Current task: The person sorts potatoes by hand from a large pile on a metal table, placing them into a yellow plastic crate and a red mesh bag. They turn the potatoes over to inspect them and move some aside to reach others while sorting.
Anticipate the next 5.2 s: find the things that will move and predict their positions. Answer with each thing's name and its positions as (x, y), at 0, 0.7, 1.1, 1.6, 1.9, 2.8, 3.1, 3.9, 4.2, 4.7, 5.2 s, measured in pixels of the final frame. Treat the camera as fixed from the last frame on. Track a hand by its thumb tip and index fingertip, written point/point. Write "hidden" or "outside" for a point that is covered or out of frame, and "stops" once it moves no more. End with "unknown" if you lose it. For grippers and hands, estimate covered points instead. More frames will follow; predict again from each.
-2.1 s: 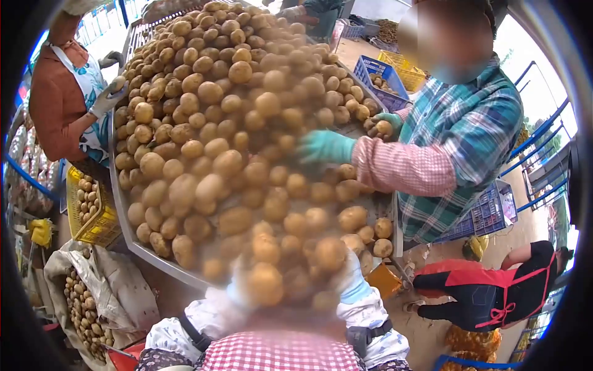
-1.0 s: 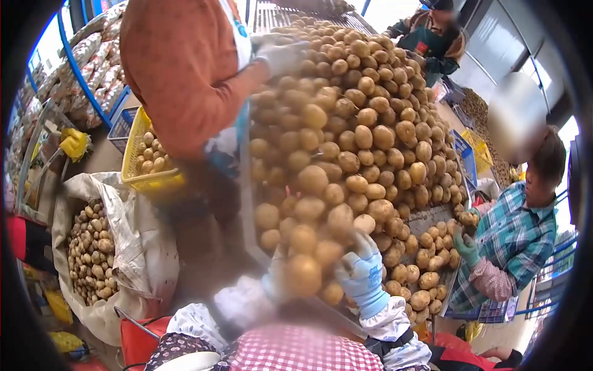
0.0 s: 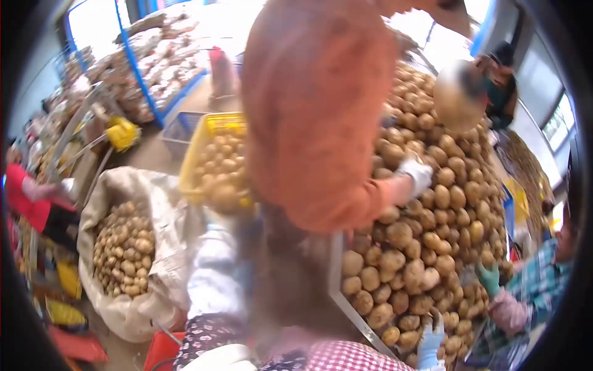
handful of potatoes: hidden hidden hidden hidden hidden hidden hidden (453, 345) (461, 348) (430, 349) (440, 345)
left hand: (205, 191)/(214, 186) (406, 345)/(410, 330) (431, 339)/(452, 317) outside/(428, 361) (436, 331)/(448, 312) (455, 301)/(460, 293) (453, 315)/(461, 302) (452, 348)/(459, 333) (474, 349)/(456, 334) (438, 349)/(428, 341) (446, 337)/(446, 337)
right hand: (428, 318)/(431, 309) (426, 366)/(440, 355) outside/(453, 365) (444, 359)/(454, 350) (438, 364)/(446, 356) outside/(451, 369) (450, 360)/(459, 352) outside/(451, 369) (444, 361)/(452, 354) (452, 357)/(460, 352) (446, 338)/(456, 328)

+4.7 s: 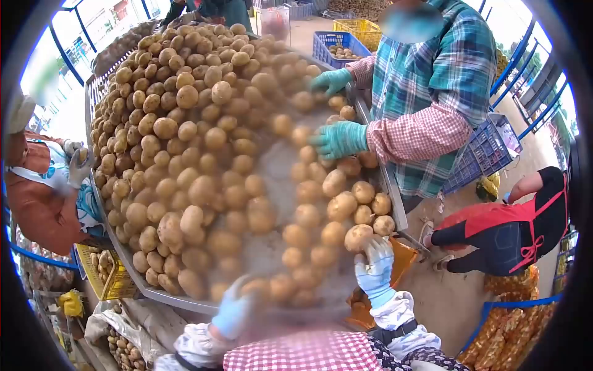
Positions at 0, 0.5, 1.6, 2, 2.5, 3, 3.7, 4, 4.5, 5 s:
handful of potatoes: (258, 292) (274, 277) (266, 281) (274, 284) (257, 285) (181, 278) (195, 262) (170, 263) (143, 307) (90, 280)
left hand: (258, 291)/(259, 279) (265, 265)/(283, 258) (240, 265)/(263, 261) (253, 267)/(271, 265) (236, 273)/(257, 267) (164, 267)/(190, 259) (181, 250)/(205, 249) (159, 249)/(177, 245) (132, 296)/(142, 293) (94, 297)/(97, 290)
right hand: (359, 257)/(362, 244) (324, 241)/(333, 216) (358, 212)/(357, 197) (318, 249)/(325, 225) (266, 258)/(260, 247) (206, 261)/(201, 244) (197, 280)/(203, 258) (230, 272)/(235, 258) (253, 274)/(247, 253) (234, 272)/(241, 254)

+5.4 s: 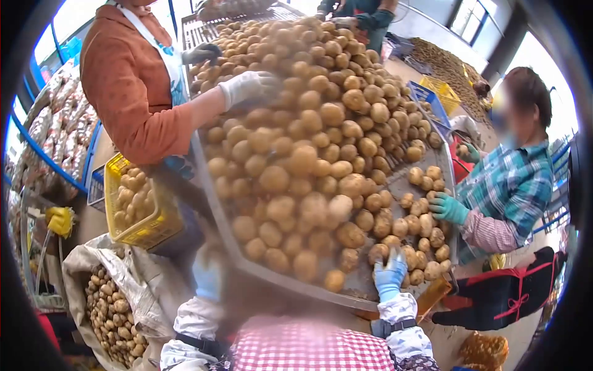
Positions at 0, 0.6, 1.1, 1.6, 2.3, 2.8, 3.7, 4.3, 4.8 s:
round tan potato: hidden hidden hidden hidden (417, 271) (442, 267) hidden hidden hidden
left hand: (218, 254)/(212, 243) (369, 283)/(378, 259) (358, 234)/(357, 208) (369, 290)/(375, 260) (384, 286)/(391, 258) (378, 255)/(385, 235) (367, 267)/(373, 247) (357, 238)/(354, 213) (379, 226)/(377, 225)
right hand: (377, 258)/(391, 247) (392, 284)/(407, 268) (392, 283)/(410, 264) (410, 281)/(422, 264) (416, 281)/(425, 269) (454, 257)/(443, 253) (397, 286)/(409, 260) (401, 284)/(412, 265) (398, 288)/(411, 262)

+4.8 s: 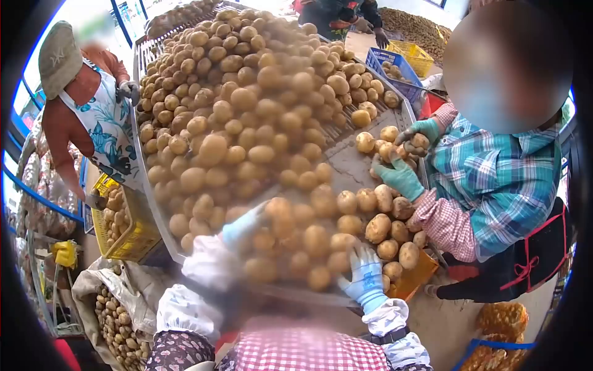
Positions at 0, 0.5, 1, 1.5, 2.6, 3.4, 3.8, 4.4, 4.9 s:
handful of potatoes: (279, 216) (258, 263) (173, 275) (96, 235) hidden hidden hidden hidden hidden
left hand: (267, 212)/(285, 210) (241, 248)/(274, 244) (155, 266)/(177, 258) (85, 228)/(94, 220) (155, 308)/(142, 302) (291, 233)/(291, 201) (290, 232)/(291, 201) (294, 234)/(284, 204) unknown
right hand: (338, 277)/(350, 246) (252, 277)/(251, 238) (229, 248)/(237, 245) (294, 271)/(307, 247) (315, 258)/(324, 234) (400, 304)/(400, 300) (367, 301)/(376, 292) (375, 327)/(378, 321) unknown

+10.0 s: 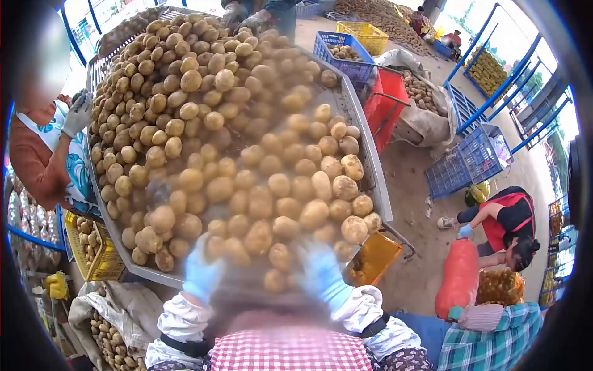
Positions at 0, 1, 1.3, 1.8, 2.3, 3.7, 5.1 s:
handful of potatoes: hidden (230, 265) (217, 258) (260, 273) (198, 258) (240, 245) (111, 281)
left hand: (226, 258)/(212, 235) (237, 276)/(228, 244) (226, 266)/(222, 249) (257, 254)/(281, 255) (201, 253)/(190, 234) (219, 218)/(251, 219) (102, 287)/(105, 277)
right hand: (294, 269)/(296, 252) (334, 233)/(347, 207) (338, 211)/(344, 200) (287, 257)/(285, 236) (326, 219)/(330, 197) (283, 224)/(286, 220) (284, 238)/(288, 223)

